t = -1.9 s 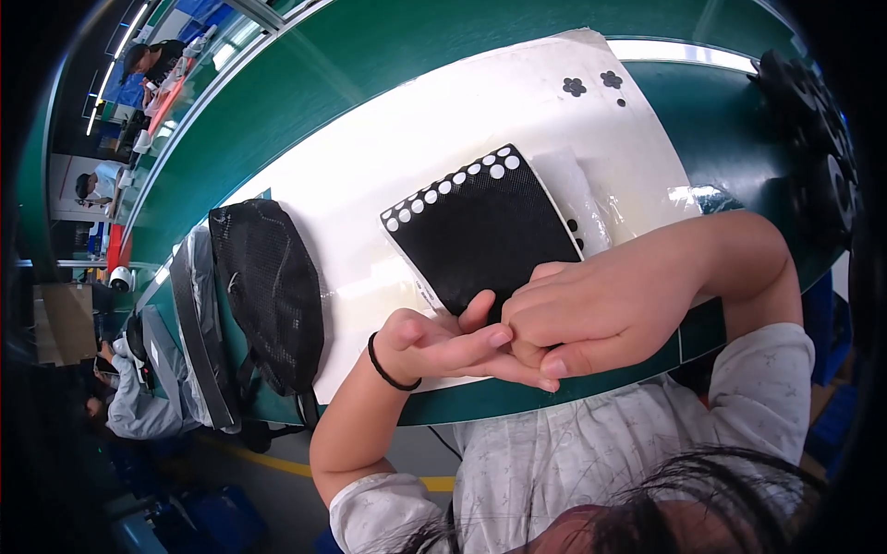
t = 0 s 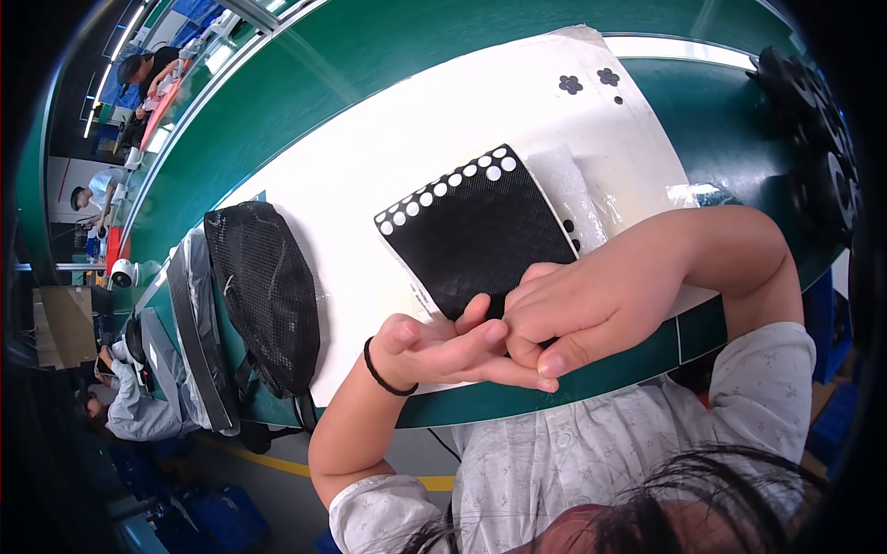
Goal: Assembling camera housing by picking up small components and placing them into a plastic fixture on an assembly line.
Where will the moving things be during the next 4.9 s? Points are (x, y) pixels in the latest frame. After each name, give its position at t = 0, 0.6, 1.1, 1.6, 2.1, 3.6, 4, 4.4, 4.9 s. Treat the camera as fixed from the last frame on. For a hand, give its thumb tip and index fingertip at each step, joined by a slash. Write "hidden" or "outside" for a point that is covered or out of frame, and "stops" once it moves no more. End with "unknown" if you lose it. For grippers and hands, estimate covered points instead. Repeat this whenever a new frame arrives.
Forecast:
left hand: (465, 313)/(560, 376) (471, 314)/(563, 369) (472, 315)/(562, 365) (471, 313)/(561, 351) (490, 318)/(566, 348) (491, 314)/(508, 306) (494, 314)/(511, 303) (497, 319)/(515, 304) (497, 320)/(519, 308)

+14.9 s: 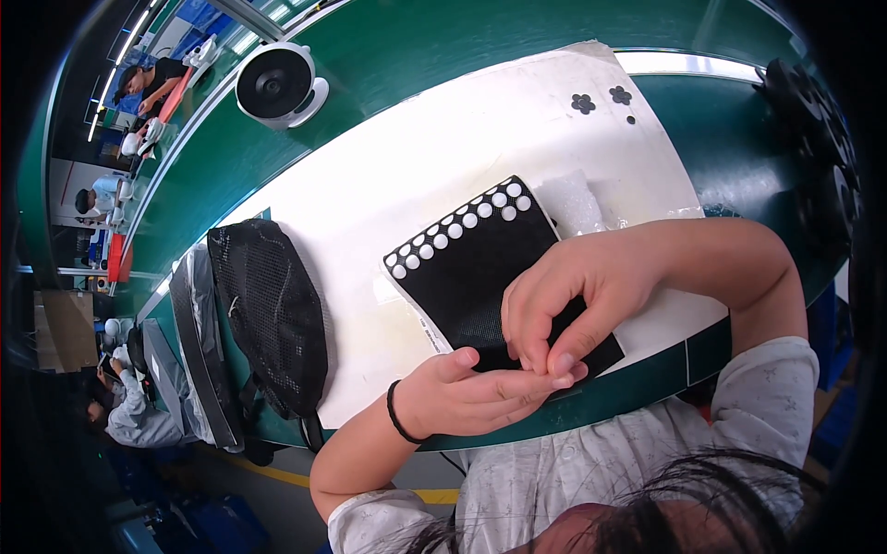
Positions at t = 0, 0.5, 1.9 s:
right hand: (563, 374)/(549, 367) (561, 369)/(549, 367) (535, 332)/(525, 332)

